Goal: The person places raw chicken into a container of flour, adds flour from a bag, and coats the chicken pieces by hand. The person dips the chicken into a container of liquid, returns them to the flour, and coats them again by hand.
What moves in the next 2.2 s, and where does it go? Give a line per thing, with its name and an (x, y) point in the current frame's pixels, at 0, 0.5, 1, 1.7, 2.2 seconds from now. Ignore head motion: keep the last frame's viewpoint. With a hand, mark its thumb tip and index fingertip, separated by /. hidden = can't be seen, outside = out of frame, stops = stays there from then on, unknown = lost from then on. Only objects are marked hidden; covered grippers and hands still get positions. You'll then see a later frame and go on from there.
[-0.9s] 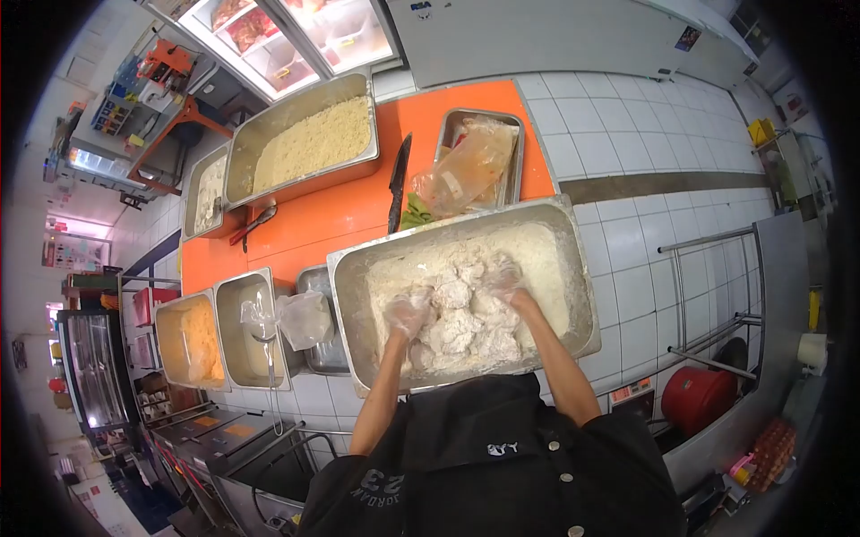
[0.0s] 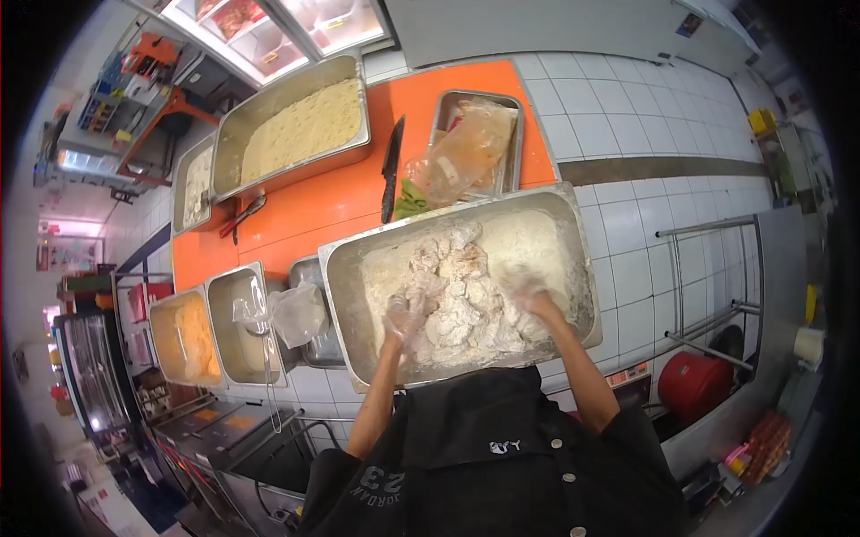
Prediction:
left hand: (420, 291)/(411, 294) (424, 290)/(418, 295) (438, 281)/(435, 287) (421, 296)/(428, 289) (396, 281)/(402, 288)
right hand: (500, 285)/(510, 270) (498, 268)/(496, 267) (489, 281)/(491, 271) (487, 300)/(485, 286) (505, 259)/(506, 245)

